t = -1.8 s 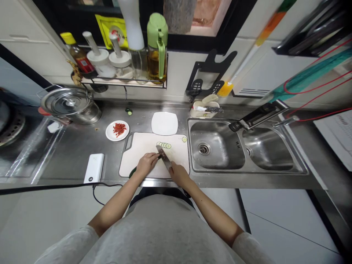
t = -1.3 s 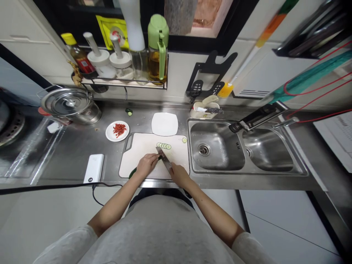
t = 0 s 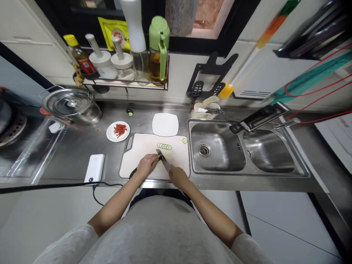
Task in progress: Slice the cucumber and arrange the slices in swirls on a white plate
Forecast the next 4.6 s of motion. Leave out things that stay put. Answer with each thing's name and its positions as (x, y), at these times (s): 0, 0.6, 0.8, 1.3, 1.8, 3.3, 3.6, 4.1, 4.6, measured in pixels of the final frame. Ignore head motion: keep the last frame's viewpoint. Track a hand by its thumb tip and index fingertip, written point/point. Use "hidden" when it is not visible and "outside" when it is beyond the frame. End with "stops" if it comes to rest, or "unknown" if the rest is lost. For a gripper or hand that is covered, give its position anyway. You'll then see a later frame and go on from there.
kitchen knife with black handle: (166, 163) (166, 164) (166, 164) (166, 164) (170, 161) (182, 169) (184, 170) (185, 169) (181, 163)
left hand: (158, 159)/(161, 157) (158, 159)/(161, 156) (158, 159)/(161, 157) (158, 159)/(161, 156) (157, 158)/(158, 154) (169, 151)/(171, 151) (171, 147)/(172, 148) (167, 142)/(168, 143) (155, 162)/(155, 156)
right hand: (171, 171)/(170, 170) (172, 173)/(170, 171) (172, 172)/(170, 170) (171, 172)/(170, 170) (176, 168)/(174, 165) (195, 176)/(192, 168) (197, 180)/(194, 170) (197, 178)/(195, 169) (192, 174)/(189, 167)

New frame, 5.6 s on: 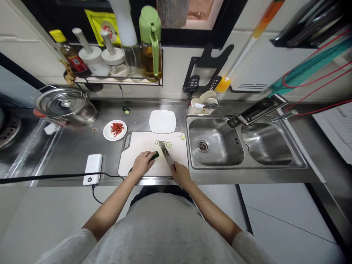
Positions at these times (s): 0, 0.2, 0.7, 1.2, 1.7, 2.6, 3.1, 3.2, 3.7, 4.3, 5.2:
kitchen knife with black handle: (167, 155) (165, 155) (163, 157) (164, 159) (164, 159) (165, 161) (165, 162) (164, 162) (164, 162) (170, 156) (179, 166)
left hand: (154, 160)/(156, 153) (154, 159)/(157, 153) (154, 159)/(158, 153) (154, 159)/(158, 153) (154, 159)/(158, 153) (154, 159)/(158, 153) (154, 159)/(158, 153) (155, 159)/(158, 153) (154, 159)/(158, 153) (153, 156)/(155, 149) (167, 146)/(168, 147)
right hand: (172, 166)/(172, 166) (169, 165)/(170, 163) (168, 166)/(168, 164) (169, 168)/(169, 166) (170, 168)/(169, 167) (171, 170)/(169, 168) (170, 171)/(169, 169) (170, 171)/(169, 169) (169, 170)/(168, 168) (179, 164)/(177, 160) (192, 174)/(189, 164)

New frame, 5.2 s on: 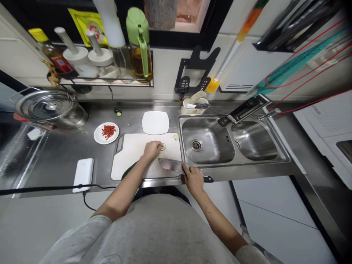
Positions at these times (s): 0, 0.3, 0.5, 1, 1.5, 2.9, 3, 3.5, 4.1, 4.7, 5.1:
kitchen knife with black handle: (173, 166) (175, 166) (175, 166) (176, 161) (161, 157) (159, 161) (159, 161) (159, 162) (158, 162) stops
left hand: (160, 146)/(162, 147) (163, 143)/(165, 144) (163, 144)/(165, 143) (155, 141)/(156, 139) (150, 161)/(150, 156) stops
right hand: (186, 173)/(183, 164) (187, 175)/(184, 165) (187, 175)/(185, 165) (186, 171)/(184, 165) (166, 166)/(167, 164) (164, 170)/(164, 169) (165, 170)/(164, 169) (165, 171)/(164, 170) (164, 170)/(163, 169) stops

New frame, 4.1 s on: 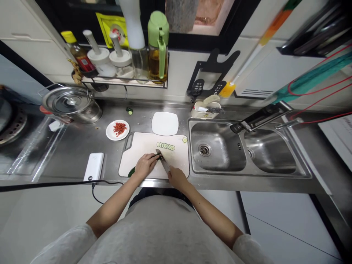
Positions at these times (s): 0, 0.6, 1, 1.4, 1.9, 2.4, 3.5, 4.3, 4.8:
kitchen knife with black handle: (165, 164) (165, 164) (164, 162) (163, 162) (163, 162) (163, 160) (171, 160) (170, 163) (173, 167)
dark green cucumber: (143, 164) (143, 165) (143, 164) (144, 165) (137, 160) (130, 143) stops
round cucumber slice: hidden hidden hidden hidden hidden hidden (163, 156) (160, 158) (156, 155)
left hand: (156, 160)/(159, 155) (157, 160)/(160, 155) (156, 160)/(159, 155) (155, 163)/(157, 154) (143, 161)/(139, 153) (135, 144)/(131, 138) (135, 142)/(131, 134) (161, 159)/(160, 156) (153, 155)/(154, 156)
right hand: (170, 172)/(169, 171) (170, 173)/(169, 171) (169, 171)/(168, 170) (169, 171)/(168, 169) (169, 170)/(168, 169) (169, 171)/(167, 170) (181, 168)/(180, 160) (180, 168)/(177, 161) (186, 174)/(183, 166)

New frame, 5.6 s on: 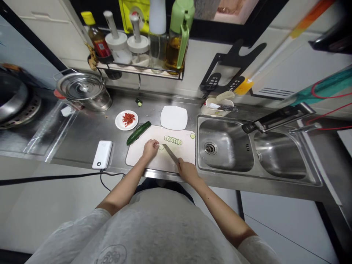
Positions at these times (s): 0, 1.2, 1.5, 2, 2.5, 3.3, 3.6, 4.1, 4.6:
kitchen knife with black handle: (173, 155) (170, 156) (170, 156) (169, 156) (173, 158) (177, 163) (177, 162) (177, 162) (199, 162)
round cucumber slice: (161, 147) (161, 147) (161, 147) (161, 147) (161, 147) (148, 142) stops
left hand: (158, 145)/(158, 144) (157, 145)/(158, 144) (157, 146)/(159, 144) (159, 147)/(161, 144) (161, 147)/(160, 144) (145, 142)/(147, 139) (145, 141)/(147, 139) (159, 144)/(159, 142) (181, 141)/(182, 141)
right hand: (179, 164)/(179, 163) (178, 163)/(176, 163) (178, 164)/(176, 163) (179, 164)/(176, 162) (183, 168)/(179, 166) (189, 175)/(185, 171) (188, 175)/(184, 170) (187, 174)/(185, 170) (203, 173)/(203, 171)

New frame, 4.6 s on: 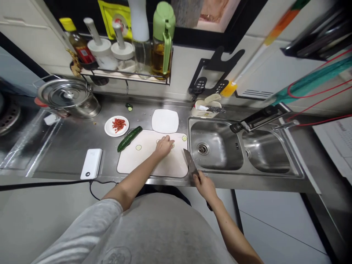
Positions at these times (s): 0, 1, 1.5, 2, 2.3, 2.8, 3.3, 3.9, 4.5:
kitchen knife with black handle: (191, 164) (189, 162) (175, 159) (161, 159) stops
round cucumber slice: (173, 144) (160, 150) (153, 150) stops
left hand: (173, 144)/(174, 143) (158, 150)/(159, 149) (151, 149)/(153, 149) (147, 150)/(148, 150) stops
right hand: (195, 175)/(196, 173) (193, 172)/(194, 169) (180, 169)/(181, 166) (168, 167)/(168, 165) (167, 166)/(167, 165) (167, 166)/(166, 165) (167, 166)/(165, 165) (168, 166)/(165, 164) (171, 166)/(167, 164)

